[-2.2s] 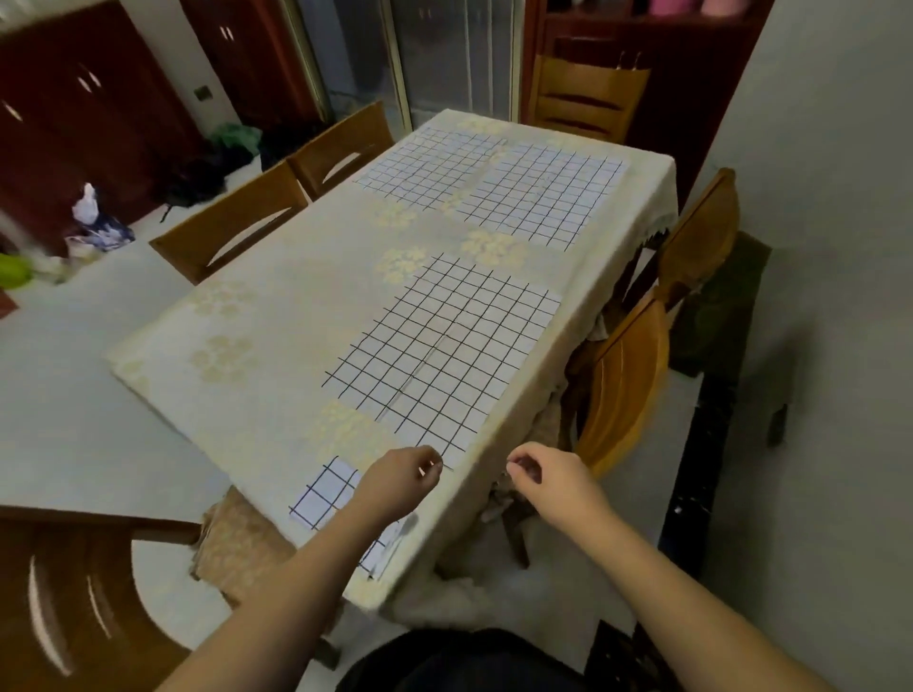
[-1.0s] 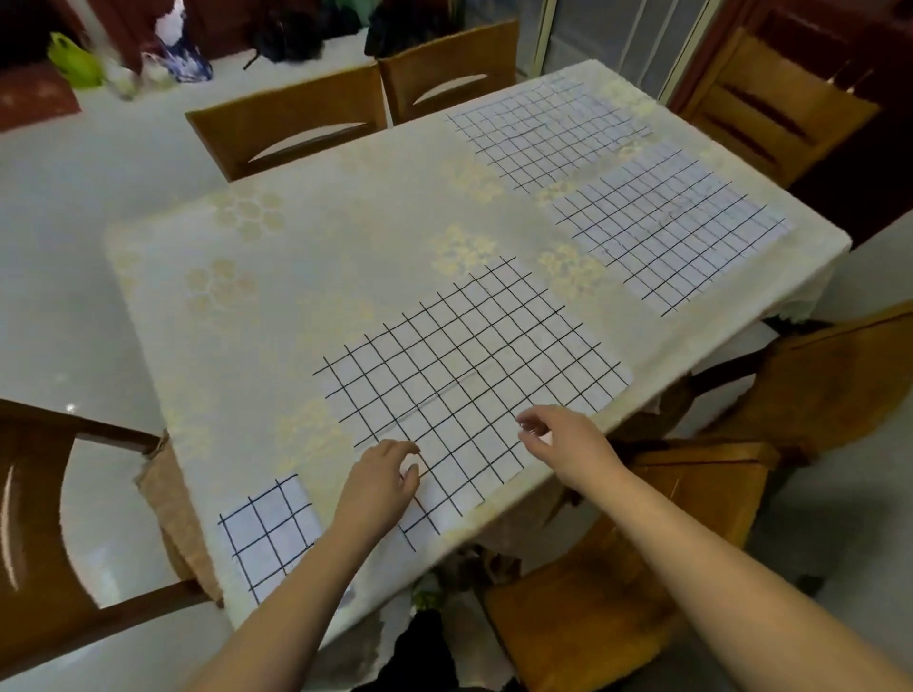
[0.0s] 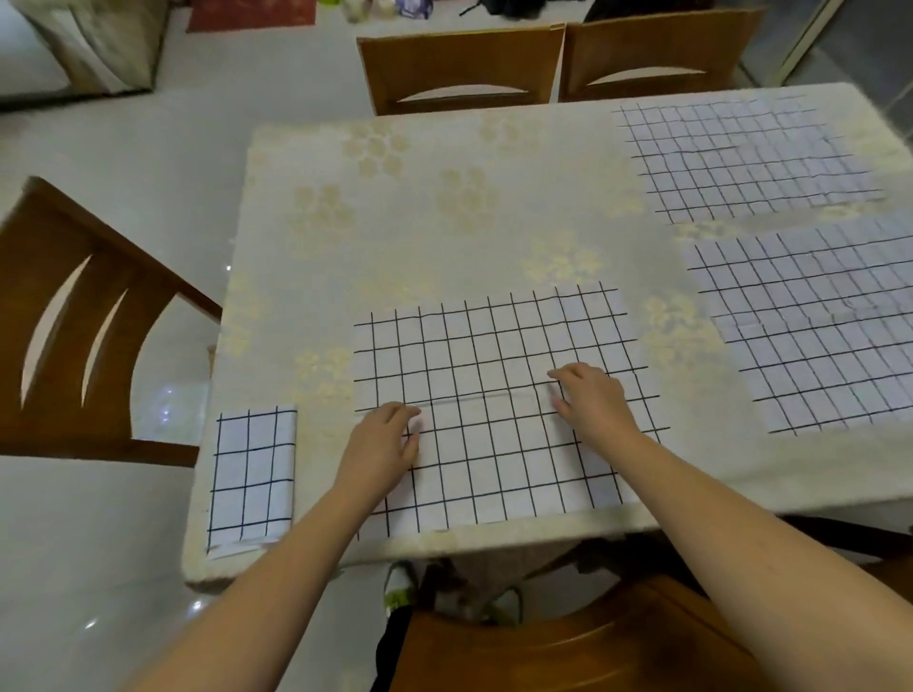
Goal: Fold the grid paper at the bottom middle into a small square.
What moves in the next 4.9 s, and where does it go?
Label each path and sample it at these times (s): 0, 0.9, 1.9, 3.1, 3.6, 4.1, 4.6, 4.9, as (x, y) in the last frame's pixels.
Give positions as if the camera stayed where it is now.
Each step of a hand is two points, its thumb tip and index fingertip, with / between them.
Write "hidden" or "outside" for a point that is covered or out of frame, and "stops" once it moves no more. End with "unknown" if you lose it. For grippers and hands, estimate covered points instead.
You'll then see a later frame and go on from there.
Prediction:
white grid-patterned sheet: (499, 399) (492, 401) (480, 417) (488, 434) (488, 437) (484, 438) (521, 446) (538, 442)
left hand: (418, 427)/(417, 411) (395, 409)/(394, 404) (338, 413)/(342, 403) (331, 490)/(344, 475) (335, 465)/(334, 446) (331, 464)/(344, 454) (403, 457)/(417, 423) (427, 475)/(426, 438)
right hand: (554, 394)/(551, 370) (559, 391)/(563, 388) (619, 407)/(622, 403) (649, 494)/(643, 465) (465, 510)/(475, 457) (436, 512)/(458, 447) (451, 463)/(447, 432) (521, 458)/(510, 471)

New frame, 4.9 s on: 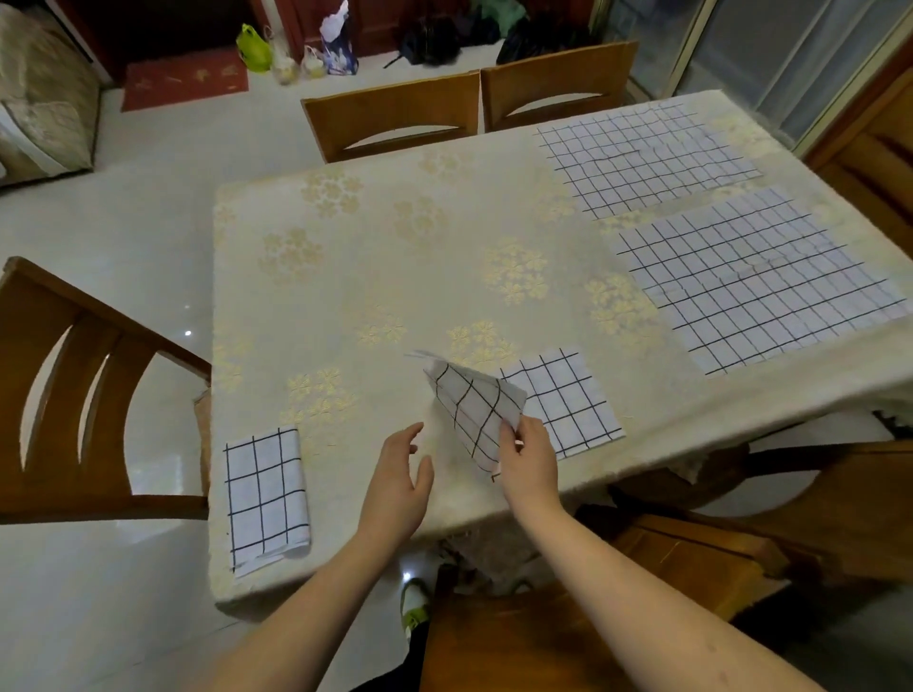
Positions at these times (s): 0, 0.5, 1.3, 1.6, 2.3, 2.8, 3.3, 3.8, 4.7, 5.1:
white grid-patterned sheet: (516, 408) (540, 404) (544, 407) (548, 405) (547, 406) (537, 409) (502, 426) (498, 442) (473, 451) (454, 447)
left hand: (427, 454)/(421, 424) (493, 470)/(488, 427) (510, 476)/(506, 441) (517, 467)/(514, 432) (495, 439)/(482, 436) (490, 431)/(492, 419) (413, 423)/(417, 406) (446, 418)/(447, 409) (432, 456)/(417, 437) (408, 453)/(383, 418)
right hand: (504, 422)/(497, 434) (565, 432)/(568, 444) (611, 435)/(618, 425) (622, 432)/(636, 414) (560, 462)/(556, 427) (560, 453)/(544, 411) (552, 408)/(529, 396) (531, 407)/(518, 397) (508, 413)/(514, 405) (499, 440)/(511, 405)

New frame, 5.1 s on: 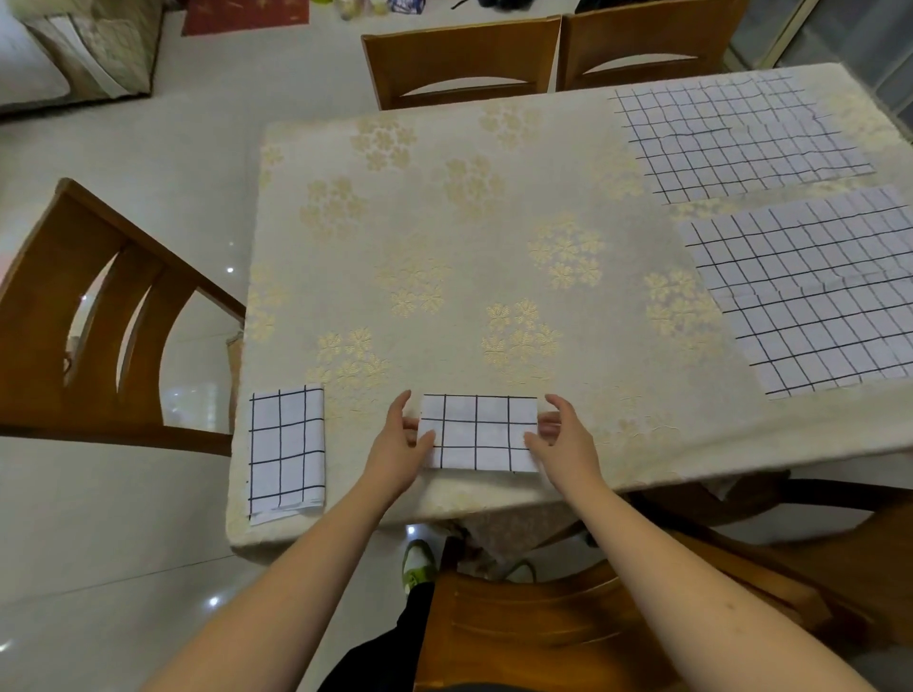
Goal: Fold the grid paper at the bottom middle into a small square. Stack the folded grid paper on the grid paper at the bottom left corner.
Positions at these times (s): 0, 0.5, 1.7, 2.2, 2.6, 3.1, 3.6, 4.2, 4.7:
white grid-patterned sheet: (479, 432) (475, 425) (479, 431) (473, 436) (469, 435) (442, 469) (361, 530) (211, 550) (236, 513)
left hand: (432, 431)/(410, 391) (464, 441)/(466, 410) (431, 424)/(426, 422) (421, 446)/(408, 419) (420, 424)/(418, 411) (398, 455)/(400, 447) (297, 515)/(295, 503) (155, 541)/(165, 513) (180, 458)/(189, 453)
right hand: (527, 432)/(545, 396) (480, 434)/(489, 399) (518, 430)/(532, 425) (514, 432)/(513, 427) (498, 437)/(497, 425) (500, 460)/(497, 452) (415, 511)/(421, 515) (265, 559)/(273, 557) (274, 548)/(286, 551)

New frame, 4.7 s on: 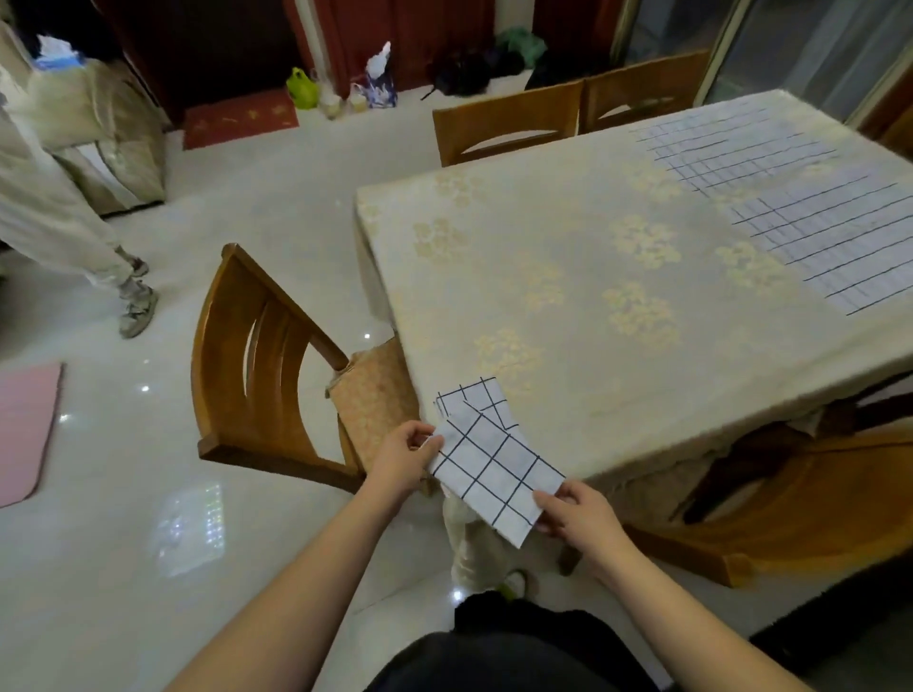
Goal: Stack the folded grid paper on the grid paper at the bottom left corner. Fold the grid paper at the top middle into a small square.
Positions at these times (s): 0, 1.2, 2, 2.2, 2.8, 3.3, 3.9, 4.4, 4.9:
white grid-patterned sheet: (494, 472) (487, 439) (486, 435) (486, 437) (490, 430) stops
left hand: (439, 431)/(438, 430) (463, 393)/(458, 391) (462, 390)/(459, 387) (462, 397)/(460, 387) (474, 421)/(501, 402) (469, 425)/(497, 398) (475, 393)/(484, 382) (401, 410)/(416, 388) (264, 425)/(276, 392)
right hand: (532, 497)/(538, 502) (515, 465)/(530, 470) (514, 466)/(522, 473) (515, 466)/(524, 473) (475, 434)/(508, 431) (478, 439)/(518, 451) (472, 417)/(521, 414) (428, 437)/(462, 429) (302, 433)/(339, 423)

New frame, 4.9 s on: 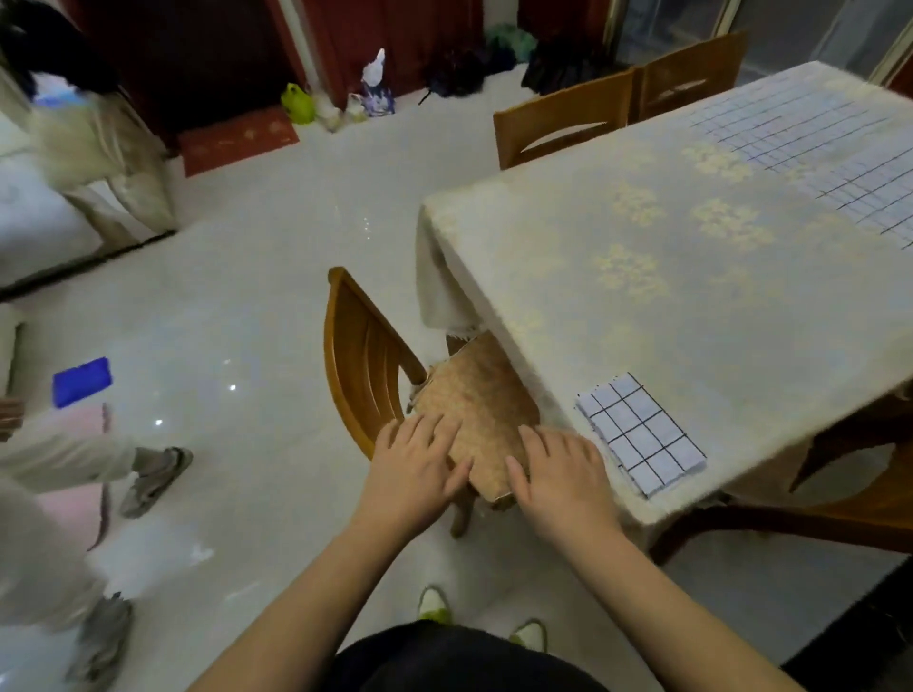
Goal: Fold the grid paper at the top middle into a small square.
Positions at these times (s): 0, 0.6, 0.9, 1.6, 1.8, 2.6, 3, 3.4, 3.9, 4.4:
left hand: (471, 454)/(455, 418) (185, 484)/(189, 439) (105, 469)/(101, 429) (153, 308)/(150, 290) (173, 281)/(173, 265) (219, 173)/(226, 160) (281, 121)/(288, 107) (333, 102)/(342, 96) (373, 64)/(381, 72) (436, 58)/(442, 66)
right hand: (511, 458)/(526, 442) (213, 472)/(240, 427) (130, 462)/(174, 425) (179, 308)/(202, 292) (194, 271)/(219, 262) (234, 176)/(260, 179) (293, 131)/(315, 139) (347, 107)/(365, 111) (386, 67)/(405, 72) (443, 50)/(458, 65)

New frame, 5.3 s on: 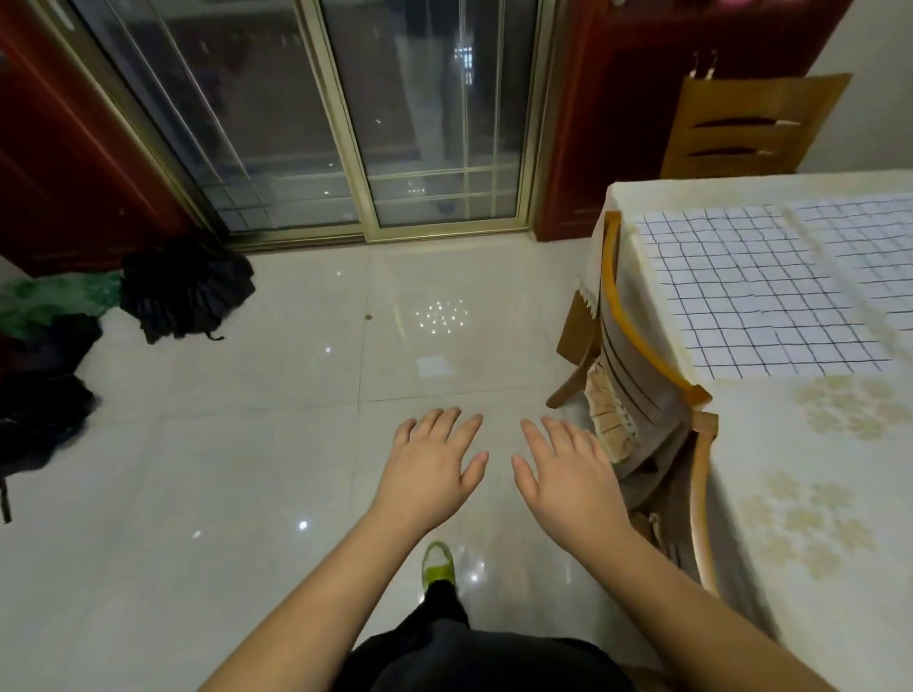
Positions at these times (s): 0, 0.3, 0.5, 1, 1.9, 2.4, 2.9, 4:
left hand: (482, 454)/(471, 422) (460, 366)/(457, 345) (480, 331)/(482, 306) (589, 253)/(589, 247) (681, 208)/(702, 206) (702, 225)/(722, 232) (698, 239)/(708, 247) (698, 231)/(706, 228)
right hand: (519, 457)/(530, 431) (491, 368)/(509, 356) (510, 337)/(528, 330) (612, 262)/(628, 262) (687, 213)/(711, 229) (704, 251)/(721, 275) (718, 292)/(747, 295) (775, 360)/(781, 358)

